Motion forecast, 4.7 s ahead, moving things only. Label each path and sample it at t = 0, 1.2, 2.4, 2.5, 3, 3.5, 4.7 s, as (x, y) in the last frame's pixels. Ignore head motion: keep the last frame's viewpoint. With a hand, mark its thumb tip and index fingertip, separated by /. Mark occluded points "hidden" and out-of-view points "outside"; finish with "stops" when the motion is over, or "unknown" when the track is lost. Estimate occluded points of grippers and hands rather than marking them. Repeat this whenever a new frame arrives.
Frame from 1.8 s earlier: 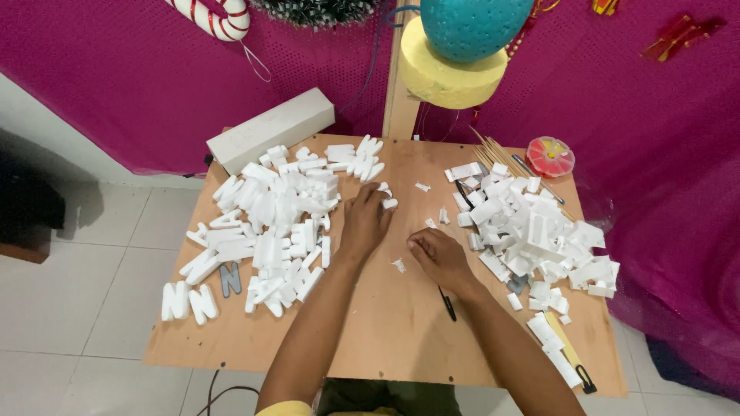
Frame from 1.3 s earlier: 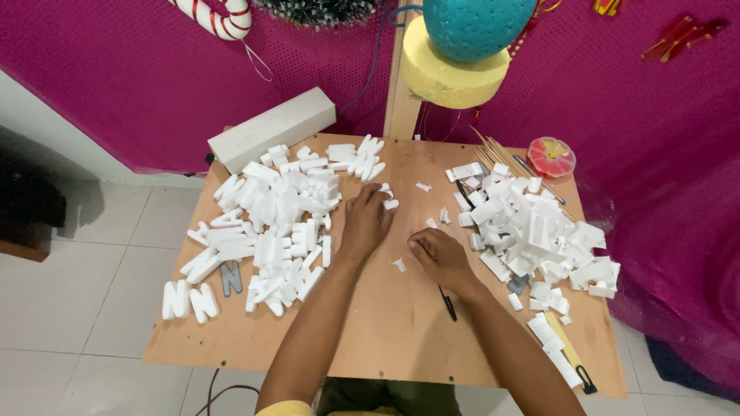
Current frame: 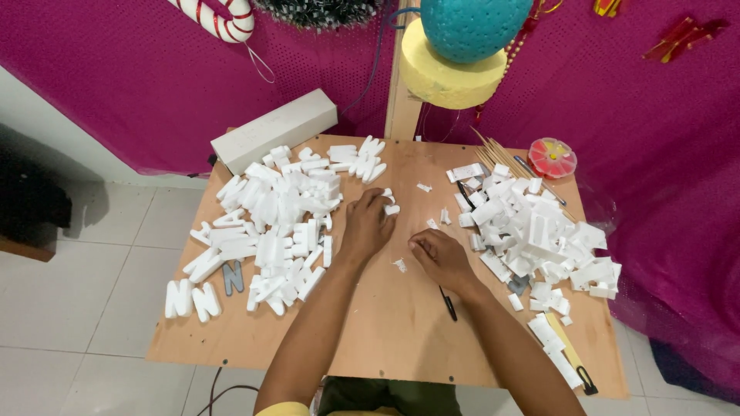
white foam letter E: (388, 202) (391, 237) (384, 197) (387, 194) (389, 195) stops
left hand: (394, 218)/(391, 206) (396, 254)/(385, 221) (388, 210)/(388, 198) (391, 207)/(392, 195) (392, 211)/(394, 199) stops

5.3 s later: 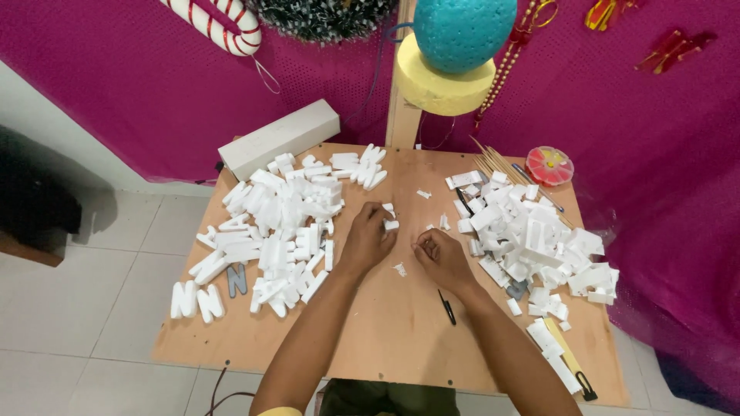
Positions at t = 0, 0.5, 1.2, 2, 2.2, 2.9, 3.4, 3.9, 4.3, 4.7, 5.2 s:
white foam letter E: (388, 217) (337, 198) hidden hidden hidden hidden hidden hidden hidden hidden hidden
white foam letter E: hidden hidden hidden (396, 243) (408, 248) (416, 219) (409, 204) stops
left hand: (392, 233)/(390, 222) (344, 208)/(333, 186) (281, 167)/(283, 147) (380, 240)/(378, 228) (392, 251)/(390, 239) (371, 217)/(379, 202) (380, 213)/(388, 196) stops
right hand: (416, 248)/(419, 244) (415, 247)/(419, 245) (415, 246)/(418, 244) (406, 260)/(417, 231) (408, 256)/(409, 241) (420, 230)/(417, 216) (414, 215)/(407, 204) stops

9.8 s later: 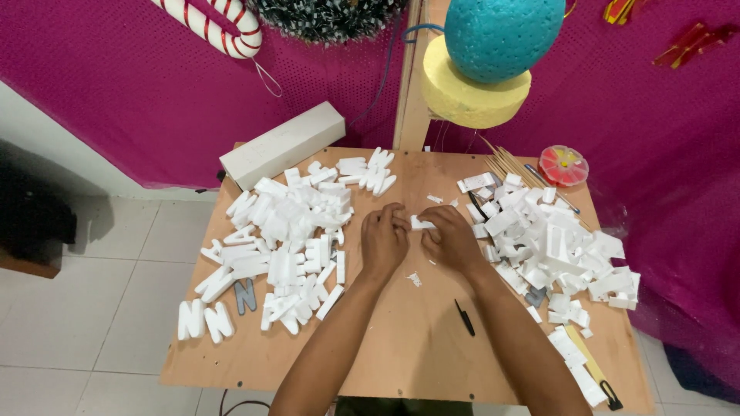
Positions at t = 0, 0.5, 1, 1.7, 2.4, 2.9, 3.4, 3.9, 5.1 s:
white foam letter E: (421, 223) (421, 224) (420, 226) (415, 243) (430, 252) (437, 244) (438, 230) (420, 218) (419, 222)
left hand: (397, 231)/(403, 210) (397, 231)/(402, 211) (396, 231)/(402, 211) (398, 252)/(396, 228) (418, 262)/(408, 239) (393, 254)/(390, 234) (397, 249)/(406, 234) (390, 224)/(398, 206) (392, 222)/(398, 204)
right hand: (426, 234)/(417, 220) (426, 234)/(418, 221) (425, 235)/(416, 222) (421, 251)/(414, 239) (439, 262)/(437, 244) (437, 260)/(440, 244) (439, 245)/(440, 228) (424, 217)/(423, 206) (423, 220)/(418, 210)

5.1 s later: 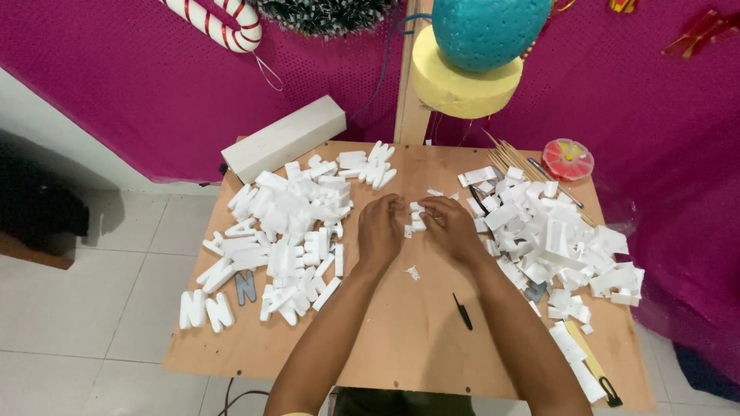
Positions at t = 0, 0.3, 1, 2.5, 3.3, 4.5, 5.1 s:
white foam letter E: (417, 216) (416, 217) (416, 218) (417, 223) (417, 230) (422, 237) (428, 242)
left hand: (392, 216)/(398, 198) (392, 218)/(398, 199) (393, 220)/(397, 199) (392, 220)/(395, 199) (394, 224)/(396, 202) (413, 246)/(409, 231) (421, 254)/(417, 240)
right hand: (422, 214)/(416, 205) (422, 217)/(416, 207) (422, 219)/(416, 207) (422, 224)/(417, 211) (421, 229)/(416, 217) (434, 251)/(440, 217) (440, 238)/(441, 232)

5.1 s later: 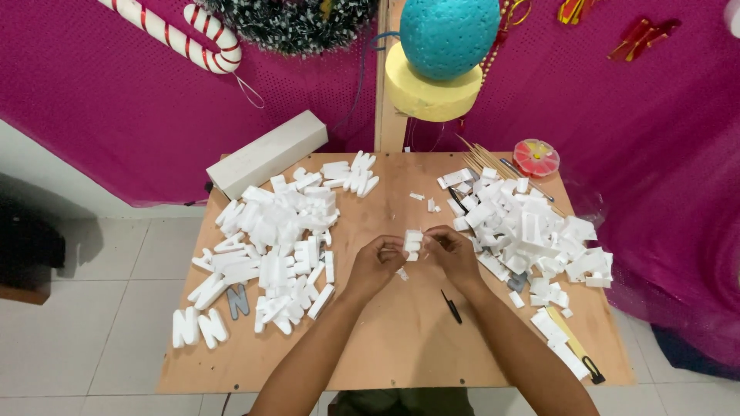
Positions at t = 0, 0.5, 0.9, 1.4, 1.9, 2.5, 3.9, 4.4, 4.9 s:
white foam letter E: (413, 244) (405, 241) (405, 241) (405, 241) (416, 245) (418, 220) (391, 211) stops
left hand: (408, 256)/(402, 243) (398, 251)/(397, 239) (401, 250)/(397, 240) (400, 251)/(397, 240) (405, 260)/(409, 252) (373, 230)/(378, 217) (382, 218)/(385, 213) (385, 226)/(386, 212) (388, 231)/(386, 210)
right hand: (424, 239)/(424, 234) (437, 232)/(438, 223) (431, 236)/(428, 235) (435, 242)/(426, 239) (414, 252)/(420, 237) (424, 222)/(434, 193) (405, 220)/(398, 210) (401, 213)/(398, 207) (401, 213)/(397, 206)

